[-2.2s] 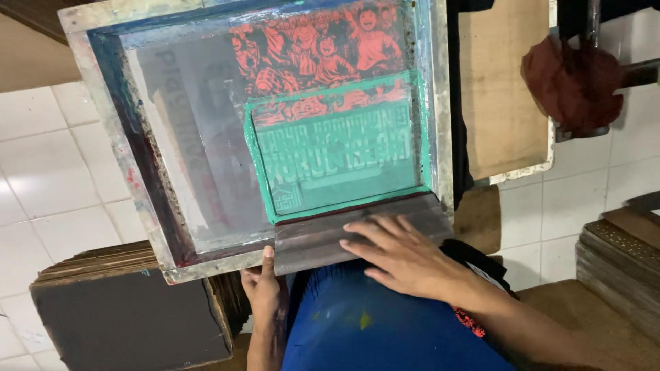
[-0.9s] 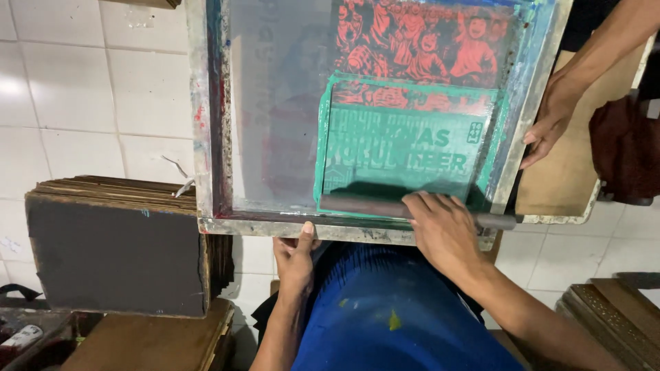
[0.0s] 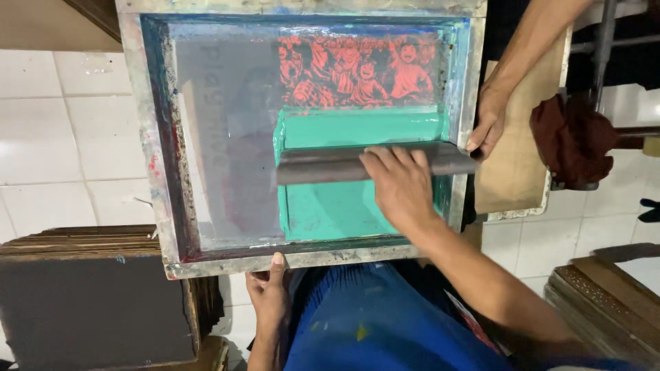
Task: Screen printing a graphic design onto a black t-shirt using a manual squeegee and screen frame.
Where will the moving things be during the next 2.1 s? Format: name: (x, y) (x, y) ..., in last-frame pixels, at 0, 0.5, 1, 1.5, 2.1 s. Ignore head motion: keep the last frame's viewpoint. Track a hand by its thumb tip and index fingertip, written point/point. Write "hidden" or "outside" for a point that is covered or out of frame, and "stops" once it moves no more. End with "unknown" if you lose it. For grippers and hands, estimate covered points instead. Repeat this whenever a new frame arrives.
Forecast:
dark squeegee: (376, 164) (374, 191) (372, 137) (374, 231) outside
left hand: (276, 256)/(271, 261) (275, 256)/(266, 256) (282, 258)/(270, 257) (282, 257)/(267, 252) (184, 252)/(117, 263)
right hand: (380, 167)/(363, 157) (381, 188)/(366, 183) (380, 137)/(369, 121) (374, 227)/(364, 219) (436, 240)/(446, 224)

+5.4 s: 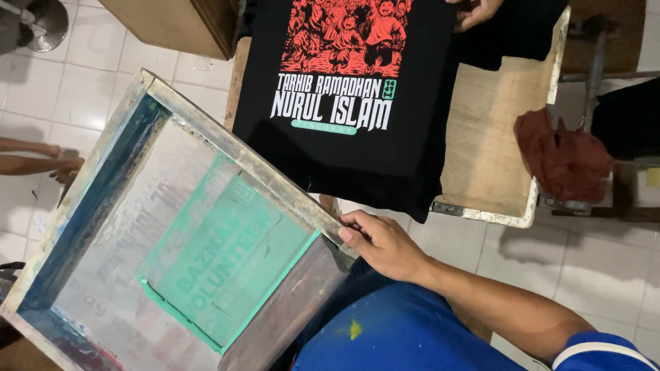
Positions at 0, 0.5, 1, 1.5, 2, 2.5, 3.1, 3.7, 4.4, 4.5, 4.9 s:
wooden screen printing frame: (170, 239) (139, 254) (190, 156) (301, 82) (350, 87) (348, 84) (358, 89) (357, 89) (353, 84) (354, 81) (355, 90)
right hand: (344, 233)/(339, 228) (325, 241)/(322, 235) (339, 180)/(338, 168) (440, 189)/(451, 183) (470, 199)/(480, 184) (473, 211)/(486, 192) (469, 206)/(482, 186) (470, 211)/(483, 194) (493, 137)/(501, 114) stops

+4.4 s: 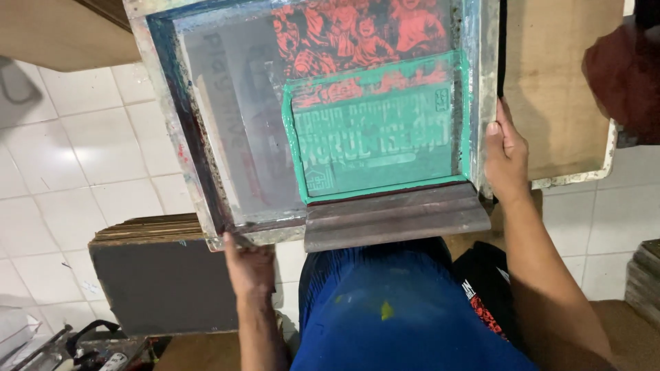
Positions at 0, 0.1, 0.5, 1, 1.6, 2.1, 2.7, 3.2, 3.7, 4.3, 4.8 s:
wooden screen printing frame: (325, 111) (326, 108) (322, 110) (322, 111) (313, 110) (312, 109) (314, 108) (322, 112) stops
left hand: (220, 226)/(244, 245) (245, 212)/(272, 238) (261, 230)/(270, 250) (259, 228)/(269, 247) (257, 231)/(268, 249) (258, 231)/(275, 254) (260, 229)/(279, 249) (274, 227)/(280, 242) (277, 229)/(280, 247) stops

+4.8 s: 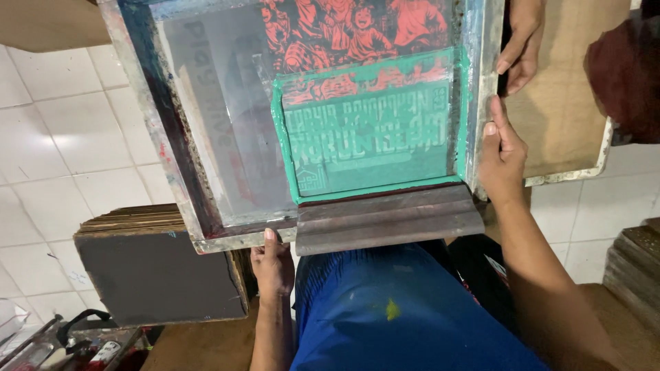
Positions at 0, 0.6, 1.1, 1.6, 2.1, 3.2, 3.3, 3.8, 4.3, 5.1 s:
wooden screen printing frame: (313, 105) (308, 109) (303, 107) (302, 108) (303, 110) (325, 96) (324, 99) (313, 100) (319, 99) (322, 97)
dark squeegee: (388, 218) (388, 218) (388, 218) (388, 218) (388, 218) (387, 161) (385, 124) (368, 134) (382, 144) (382, 143)
left hand: (269, 228)/(270, 248) (268, 230)/(270, 248) (268, 232)/(265, 264) (283, 230)/(273, 230) (288, 228)/(278, 226) (294, 227)/(276, 221) (294, 229)/(274, 222) (283, 230)/(273, 224) (292, 226)/(276, 222) (292, 227)/(274, 224)
right hand: (491, 126)/(495, 98) (491, 126)/(495, 97) (489, 130)/(493, 101) (488, 128)/(491, 101) (460, 166)/(469, 134) (382, 168)/(382, 157) (386, 132)/(382, 121) (377, 134)/(360, 126) (384, 148)/(374, 141) (389, 149)/(375, 136)

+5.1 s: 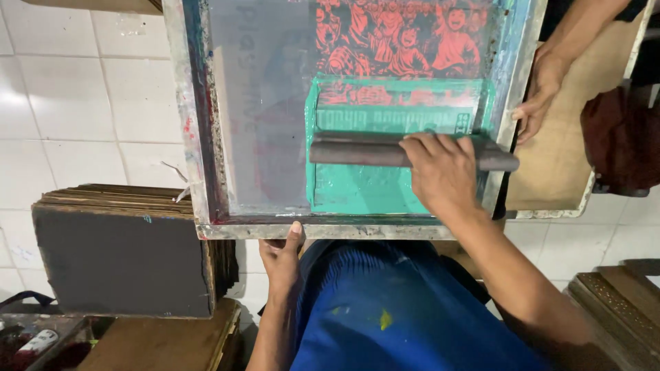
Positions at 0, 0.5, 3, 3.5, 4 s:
wooden screen printing frame: (351, 101) (347, 97) outside outside (133, 218)
dark squeegee: (412, 153) (402, 224) (394, 239) stops
right hand: (415, 159)/(405, 145) (403, 233)/(392, 221) (438, 313)/(421, 305) (425, 303)/(412, 298) (377, 237)/(371, 222)

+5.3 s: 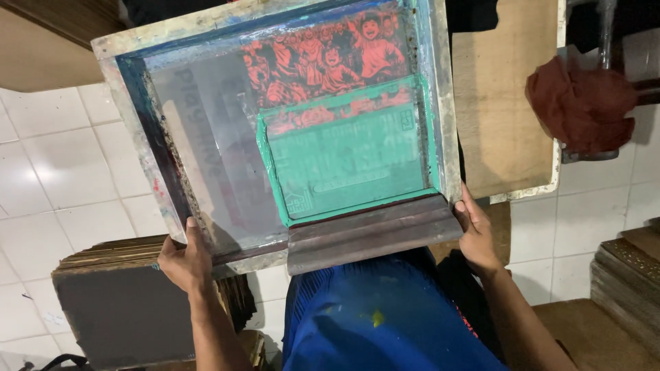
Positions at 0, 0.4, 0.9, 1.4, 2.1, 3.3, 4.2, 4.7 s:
right hand: (459, 209)/(461, 188) (461, 207)/(462, 185) (463, 208)/(465, 189) (463, 207)/(465, 188) (461, 207)/(464, 187) (462, 208)/(463, 187) (460, 204)/(461, 182) (471, 107)/(461, 102)

